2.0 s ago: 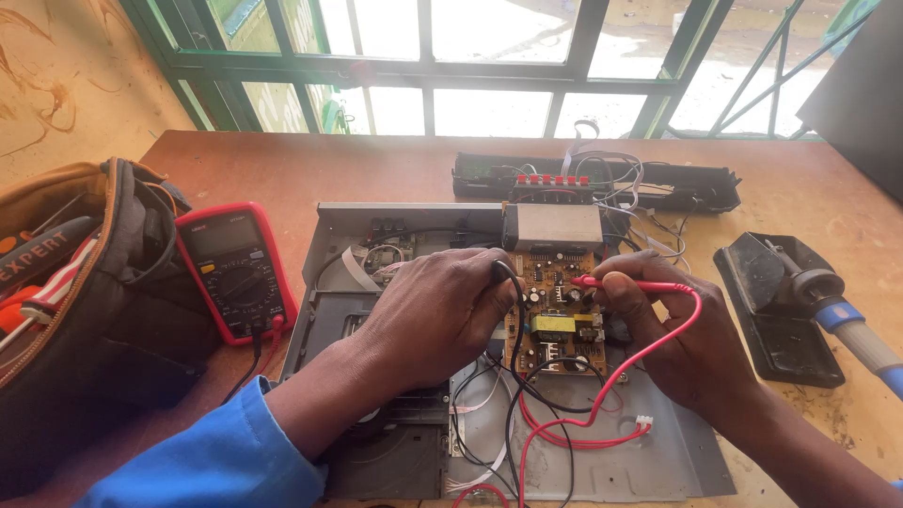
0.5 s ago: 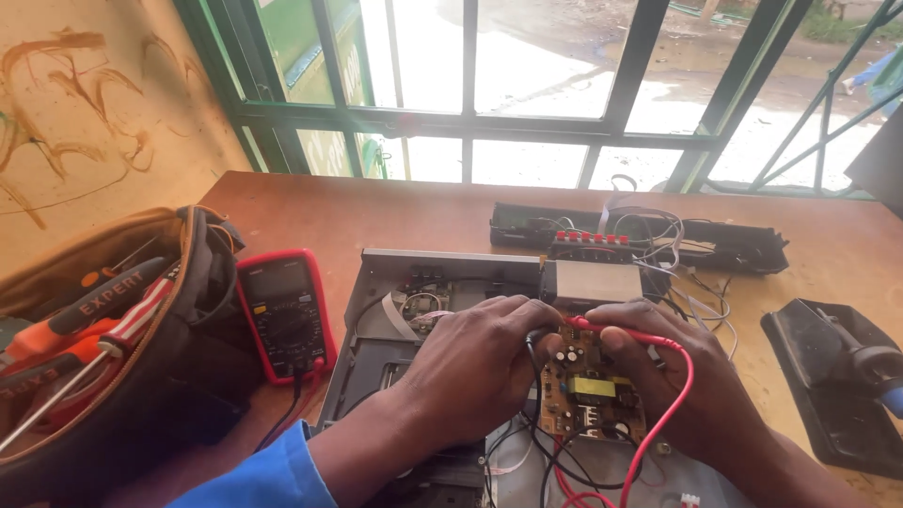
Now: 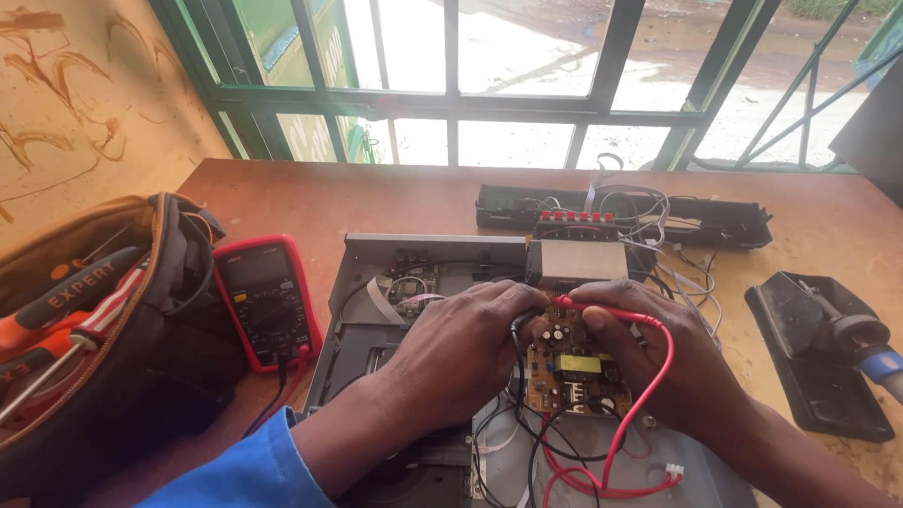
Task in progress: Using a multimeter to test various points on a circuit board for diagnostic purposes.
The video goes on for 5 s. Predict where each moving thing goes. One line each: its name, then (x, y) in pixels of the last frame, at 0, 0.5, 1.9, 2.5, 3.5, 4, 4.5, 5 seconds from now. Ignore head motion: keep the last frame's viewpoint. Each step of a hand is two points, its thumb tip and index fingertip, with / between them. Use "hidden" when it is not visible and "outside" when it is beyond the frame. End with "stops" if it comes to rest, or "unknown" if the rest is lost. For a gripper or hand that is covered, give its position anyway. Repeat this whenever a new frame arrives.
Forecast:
red multimeter probe: (598, 309) (600, 308) (600, 310) (627, 301) stops
right hand: (592, 316)/(572, 306) (592, 310)/(573, 303) (594, 312)/(575, 304) (627, 286)/(606, 308) (609, 286)/(591, 308) (613, 285)/(594, 311) (608, 290)/(590, 312) (605, 292)/(591, 316)

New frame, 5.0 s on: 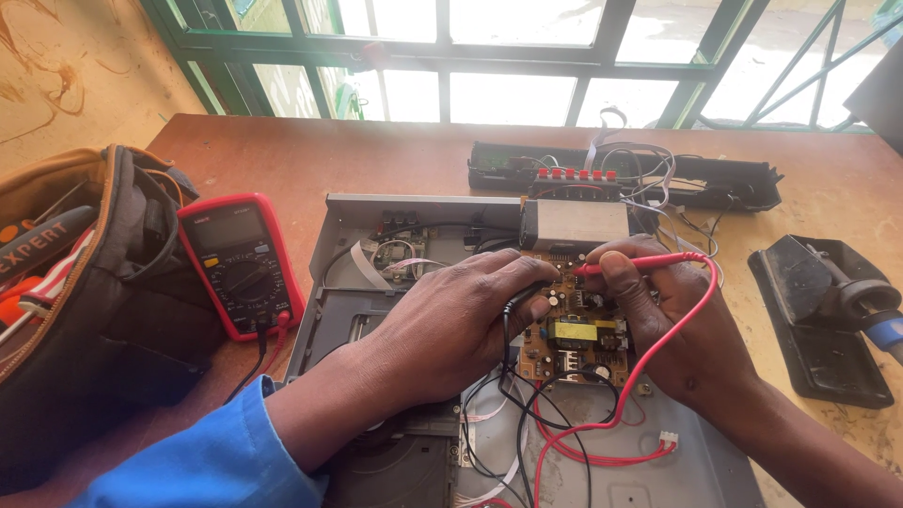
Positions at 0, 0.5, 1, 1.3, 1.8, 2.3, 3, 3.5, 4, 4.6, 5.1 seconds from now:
red multimeter probe: (624, 265) (624, 265) (622, 266) (622, 268) (621, 270) (625, 268) (612, 276) (606, 277) stops
black multimeter probe: (523, 294) (524, 295) (522, 295) (522, 294) (520, 294) (520, 293) (515, 286) (518, 290) (520, 289) (522, 286) (508, 264)
left hand: (548, 301)/(553, 281) (548, 300)/(553, 280) (550, 301)/(552, 284) (551, 301)/(551, 286) (550, 302)/(550, 291) (549, 300)/(547, 295) (532, 288)/(540, 278) (540, 291)/(542, 284) (541, 293)/(542, 285) (546, 291)/(543, 284) (536, 269)/(541, 281)
right hand: (607, 257)/(590, 282) (606, 256)/(589, 286) (606, 257)/(589, 284) (604, 261)/(587, 279) (602, 264)/(585, 281) (605, 255)/(590, 287) (601, 271)/(577, 277) (592, 273)/(573, 276) stops

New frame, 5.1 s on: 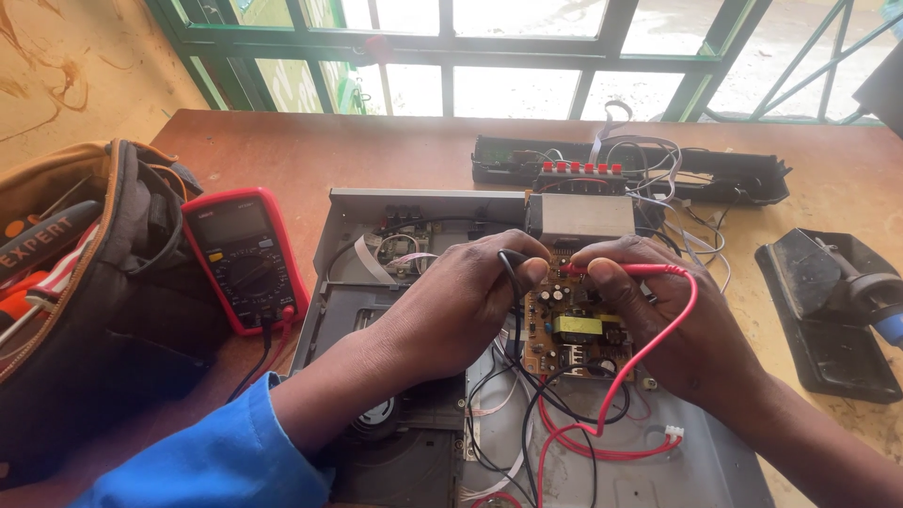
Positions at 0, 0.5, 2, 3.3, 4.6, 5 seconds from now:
left hand: (542, 262)/(547, 274) (541, 264)/(547, 273) (546, 278)/(550, 275) stops

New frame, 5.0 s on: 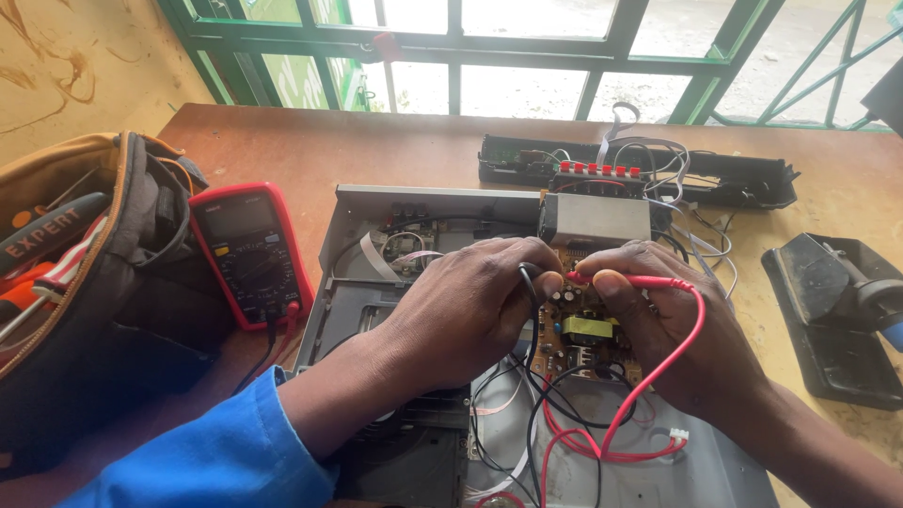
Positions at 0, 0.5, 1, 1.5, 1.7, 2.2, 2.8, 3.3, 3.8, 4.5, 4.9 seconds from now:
right hand: (607, 277)/(584, 278) (605, 279)/(584, 280) (602, 282)/(584, 280) (603, 279)/(584, 279) (611, 278)/(588, 279) (611, 278)/(589, 279) (609, 279)/(587, 280) (616, 277)/(591, 277) (598, 289)/(574, 288) (592, 290)/(571, 289) (606, 284)/(580, 283)

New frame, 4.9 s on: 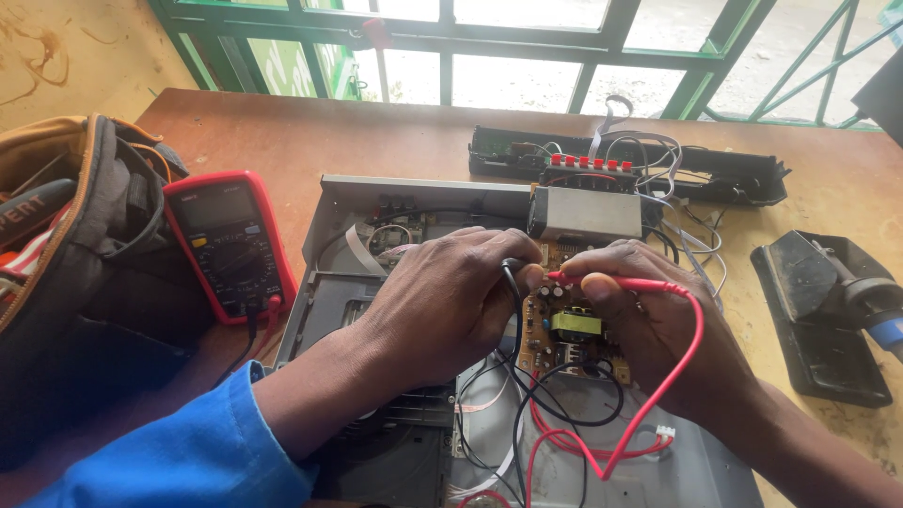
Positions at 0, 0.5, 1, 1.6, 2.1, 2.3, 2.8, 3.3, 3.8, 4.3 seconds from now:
red multimeter probe: (604, 281) (594, 284) (598, 282) (592, 284) (600, 274) (604, 271) (648, 246) (642, 254) (633, 290) (631, 295)
black multimeter probe: (512, 264) (512, 265) (511, 264) (512, 266) (511, 264) (511, 265) (516, 271) (527, 285) stops
left hand: (535, 273)/(532, 271) (532, 275)/(531, 271) (534, 274)/(530, 273) (534, 275)/(530, 274) (536, 271)/(533, 275) (539, 268)/(532, 272) (544, 273)/(548, 268) (555, 291)/(561, 273) stops
right hand: (593, 280)/(567, 278) (581, 285)/(556, 282) (584, 283)/(561, 281) (578, 285)/(553, 284) (591, 273)/(562, 273) (593, 271)/(563, 273) (644, 234)/(604, 251) (625, 246)/(608, 263) (605, 287)/(591, 272) (609, 292)/(589, 282)

